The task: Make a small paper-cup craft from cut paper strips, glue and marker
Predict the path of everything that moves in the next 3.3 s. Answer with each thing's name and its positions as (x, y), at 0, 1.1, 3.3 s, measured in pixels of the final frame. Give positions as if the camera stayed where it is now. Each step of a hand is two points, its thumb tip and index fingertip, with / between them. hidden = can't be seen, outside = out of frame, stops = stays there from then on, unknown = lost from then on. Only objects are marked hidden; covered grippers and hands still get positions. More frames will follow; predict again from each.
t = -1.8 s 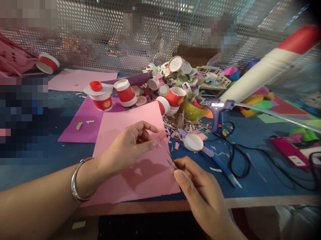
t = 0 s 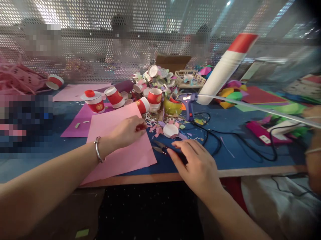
white cup base with purple strip: (171, 131) (171, 131) (136, 119)
left hand: (144, 131)/(146, 129) (149, 129)/(153, 127) (137, 116)/(133, 112)
right hand: (172, 150)/(173, 146) (183, 129)/(181, 132) (174, 114)/(179, 121)

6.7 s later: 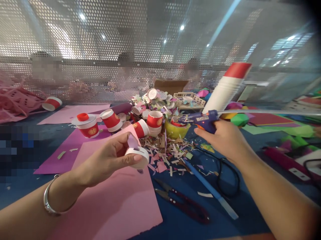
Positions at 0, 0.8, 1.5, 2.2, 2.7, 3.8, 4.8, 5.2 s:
blue hot glue gun: (206, 120) (192, 119) stops
white cup base with purple strip: (137, 157) (135, 154) (133, 154) (132, 154) (135, 155) (141, 162) (141, 166) (140, 167)
small pink paper piece: hidden hidden hidden hidden (151, 152) (149, 160) (150, 162) (150, 163)
left hand: (141, 155)/(139, 153) (132, 153)/(142, 146) (130, 148)/(137, 145) (129, 149)/(132, 149) (133, 153)/(138, 150) (140, 166)/(140, 161) (139, 170)/(142, 167) (140, 171)/(143, 166)
right hand: (197, 129)/(203, 131) (190, 124)/(193, 118) (162, 157)/(160, 157) (153, 165)/(154, 168) (154, 155)/(153, 152) (149, 162)/(154, 160) (148, 169)/(150, 160) (147, 171)/(150, 163)

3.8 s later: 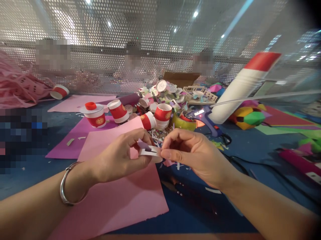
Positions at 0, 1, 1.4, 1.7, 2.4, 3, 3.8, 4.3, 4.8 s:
white cup base with purple strip: (150, 154) (151, 157) (150, 159) (150, 161) (149, 155) (147, 157) (145, 157) (148, 146) (144, 138)
small pink paper piece: (160, 152) (160, 154) (161, 155) (161, 158) (159, 161) (157, 163) (155, 163) hidden hidden
left hand: (149, 158)/(149, 153) (147, 162)/(151, 159) (149, 162)/(153, 158) (149, 166)/(155, 164) (160, 165)/(155, 149) (156, 167)/(155, 147) (155, 166)/(154, 144) (152, 141)/(147, 138) (143, 125)/(150, 130)
right hand: (160, 154)/(164, 153) (159, 161)/(161, 152) (158, 163)/(161, 155) (158, 167)/(160, 159) (157, 166)/(159, 159) (157, 169)/(158, 165) (157, 161)/(160, 163) (163, 140)/(164, 150) (157, 149)/(161, 154)

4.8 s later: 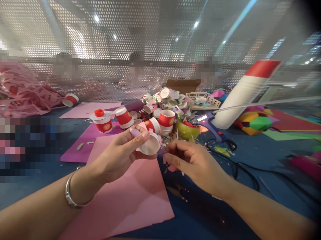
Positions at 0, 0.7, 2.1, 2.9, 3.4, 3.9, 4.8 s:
white cup base with purple strip: (149, 143) (154, 144) (150, 158) (151, 177) (145, 179) (141, 175) (144, 169)
left hand: (148, 131)/(155, 136) (149, 139)/(154, 145) (149, 146)/(147, 159) (155, 166)/(150, 168) (153, 174)/(140, 173) (143, 172)/(135, 157) (138, 145)/(139, 144)
right hand: (162, 154)/(166, 159) (167, 149)/(170, 156) (176, 139)/(176, 147) (160, 161)/(155, 163) (159, 165)/(157, 167) (163, 158)/(165, 166) (164, 151)/(169, 158)

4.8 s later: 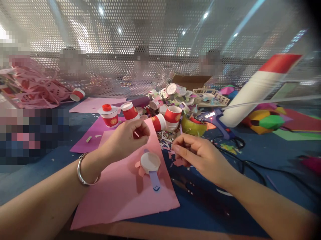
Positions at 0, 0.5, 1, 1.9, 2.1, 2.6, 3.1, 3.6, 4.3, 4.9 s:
white cup base with purple strip: (150, 162) (150, 162) (150, 162) (150, 162) (154, 163) (157, 163) (157, 163) (160, 148) (157, 158) (156, 164)
left hand: (145, 139)/(146, 138) (146, 137)/(142, 134) (148, 131)/(143, 129) (152, 156)/(149, 154) (151, 167)/(150, 164) (157, 178)/(156, 163) (159, 173)/(153, 167) (157, 158)/(154, 149) (156, 170)/(162, 157) (155, 174)/(160, 164)
right hand: (171, 145)/(176, 152) (171, 147)/(174, 147) (174, 147)/(176, 148) (178, 144)/(178, 145) (178, 146)/(177, 147) (176, 152)/(173, 153) (172, 162)/(170, 164) (173, 158)/(167, 146) (171, 162)/(165, 150) (168, 165)/(162, 155)

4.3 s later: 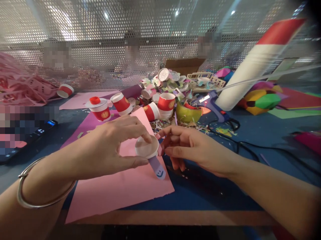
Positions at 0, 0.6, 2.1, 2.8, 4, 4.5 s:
white cup base with purple strip: (147, 147) (148, 153) (149, 152) stops
blue marker pen: hidden hidden hidden hidden (215, 154) (222, 162)
left hand: (147, 159)/(153, 146) (149, 163)/(153, 153) (135, 120)/(131, 121) (146, 141)/(146, 142) (153, 158)/(151, 140) (151, 155)/(154, 144)
right hand: (162, 149)/(157, 138) (162, 153)/(155, 144) (165, 141)/(163, 145) (167, 133)/(167, 135) (183, 117)/(185, 120) (216, 147)/(201, 150)

